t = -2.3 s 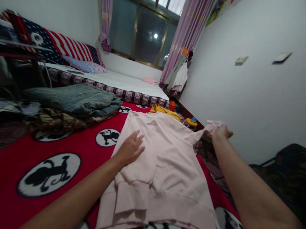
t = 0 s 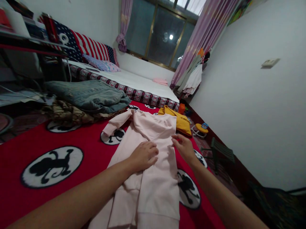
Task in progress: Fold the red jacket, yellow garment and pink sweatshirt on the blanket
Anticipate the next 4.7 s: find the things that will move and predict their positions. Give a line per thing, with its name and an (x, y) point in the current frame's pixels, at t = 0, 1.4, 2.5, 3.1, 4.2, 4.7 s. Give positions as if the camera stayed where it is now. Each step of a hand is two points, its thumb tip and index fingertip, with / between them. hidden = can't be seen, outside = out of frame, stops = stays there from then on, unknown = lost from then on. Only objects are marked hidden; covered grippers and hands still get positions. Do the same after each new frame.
pink sweatshirt: (154, 162) (150, 166) (147, 166) (143, 159) (144, 157) (144, 156)
left hand: (157, 159)/(158, 155) (150, 153)/(158, 149) (152, 155)/(157, 153) (146, 139)/(149, 141) (123, 105)/(125, 103) (95, 99)/(103, 96)
right hand: (172, 139)/(170, 137) (172, 140)/(171, 136) (160, 192)/(161, 197) (151, 140)/(148, 134) (160, 133)/(154, 131) (150, 137)/(149, 136)

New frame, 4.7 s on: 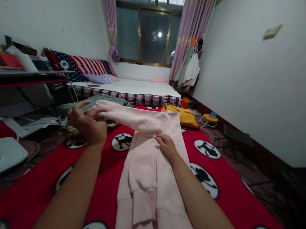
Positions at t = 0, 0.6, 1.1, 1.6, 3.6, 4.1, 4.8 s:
pink sweatshirt: (153, 156) (154, 158) (158, 164) (157, 163) (159, 163) (158, 161) (157, 165)
left hand: (99, 113)/(105, 109) (121, 114)/(126, 103) (151, 164)/(164, 154) (140, 145)/(145, 148) (146, 138)/(148, 132) (145, 137)/(147, 133) (144, 221)/(156, 195)
right hand: (156, 137)/(155, 136) (172, 128)/(164, 129) (170, 137)/(172, 140) (171, 149)/(173, 148) (165, 130)/(167, 125) outside/(163, 189) (193, 155)/(190, 152)

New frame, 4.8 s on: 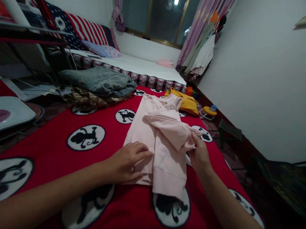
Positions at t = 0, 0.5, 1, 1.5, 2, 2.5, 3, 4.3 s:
pink sweatshirt: (158, 137) (161, 136) (157, 139) (157, 136) (157, 145) (157, 117) stops
left hand: (142, 173)/(154, 157) (138, 173)/(139, 183) (120, 135)/(135, 131) (131, 141)/(147, 138) unknown
right hand: (191, 132)/(188, 130) (193, 132)/(187, 129) (189, 153)/(182, 142) (170, 155)/(164, 142) (169, 178)/(163, 170) (174, 119)/(180, 113) (171, 112)/(172, 104) (178, 117)/(176, 115)

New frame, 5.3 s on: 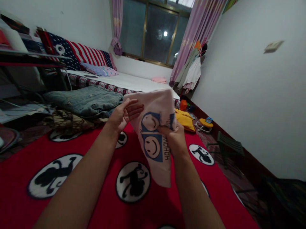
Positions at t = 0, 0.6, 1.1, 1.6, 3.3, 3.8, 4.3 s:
pink sweatshirt: (154, 130) (156, 147) (156, 131) (177, 110) (178, 119) stops
left hand: (133, 100)/(137, 102) (140, 131)/(139, 128) (129, 122)/(130, 121) (132, 123)/(133, 122) (85, 100)/(57, 92) unknown
right hand: (159, 127)/(158, 118) (171, 137)/(172, 132) (167, 112)/(171, 107) (188, 102)/(192, 98) (155, 143)/(160, 137) (155, 143)/(160, 137) (159, 140)/(161, 137)

